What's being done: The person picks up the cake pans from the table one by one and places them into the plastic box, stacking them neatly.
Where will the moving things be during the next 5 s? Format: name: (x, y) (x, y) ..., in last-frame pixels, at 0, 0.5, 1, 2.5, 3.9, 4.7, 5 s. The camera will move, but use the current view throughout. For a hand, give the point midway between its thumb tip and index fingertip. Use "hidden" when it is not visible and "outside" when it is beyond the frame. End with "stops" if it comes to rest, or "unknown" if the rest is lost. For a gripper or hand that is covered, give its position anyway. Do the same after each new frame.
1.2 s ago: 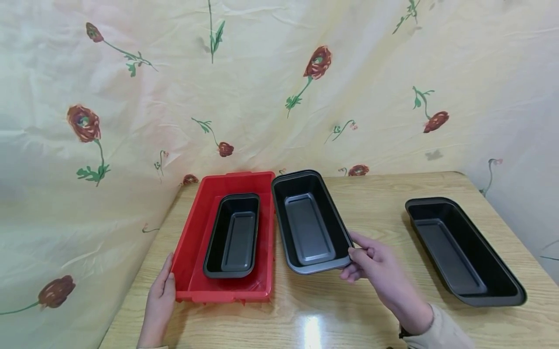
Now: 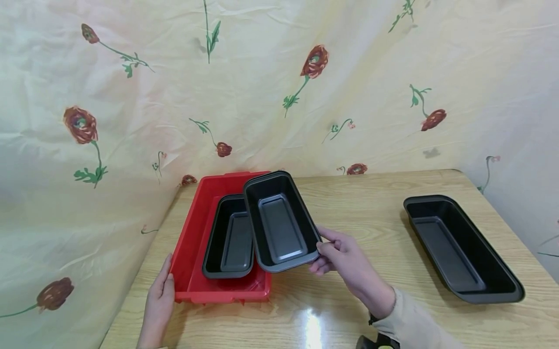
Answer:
black rectangular cake pan: (281, 221) (271, 221) (256, 222) (236, 229) (233, 233) stops
right hand: (323, 237) (312, 235) (293, 234) (261, 239) (257, 251) (282, 253) (298, 254)

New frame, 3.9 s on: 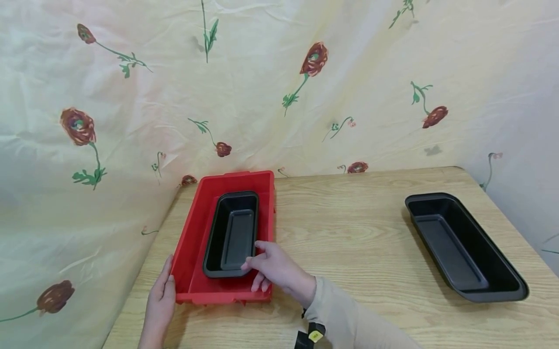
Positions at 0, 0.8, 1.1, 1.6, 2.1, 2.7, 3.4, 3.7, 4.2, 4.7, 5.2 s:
right hand: (258, 251) (283, 253) (299, 254) (325, 253) (352, 254) (394, 260) (462, 256) (494, 256) (539, 261) (538, 266) (530, 268)

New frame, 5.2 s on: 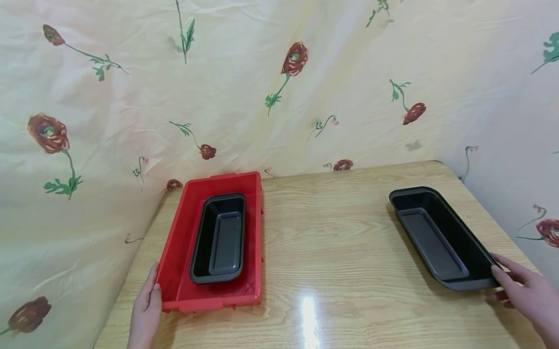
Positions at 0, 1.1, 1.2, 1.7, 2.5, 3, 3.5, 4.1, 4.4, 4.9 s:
black rectangular cake pan: (443, 238) (439, 240) (439, 240) (437, 241) (423, 239) (412, 237) (396, 233) (371, 229) (357, 226) (339, 226)

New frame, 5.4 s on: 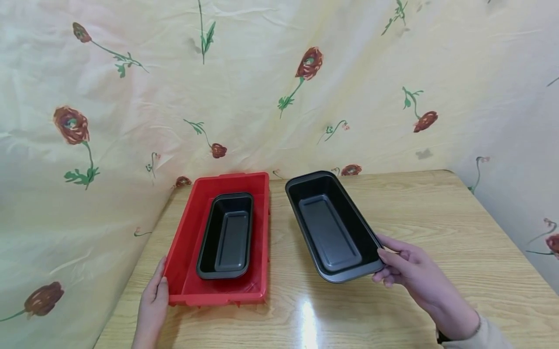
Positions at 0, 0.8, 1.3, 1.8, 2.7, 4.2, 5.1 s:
black rectangular cake pan: (333, 227) (305, 224) (289, 226) (274, 228) (250, 229) (231, 232) (226, 234)
right hand: (383, 243) (352, 236) (334, 237) (317, 236) (290, 236) (254, 239) (254, 250)

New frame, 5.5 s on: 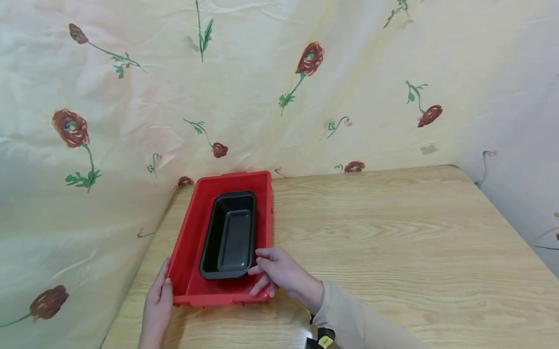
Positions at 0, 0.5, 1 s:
right hand: (265, 256) (270, 261) (285, 265)

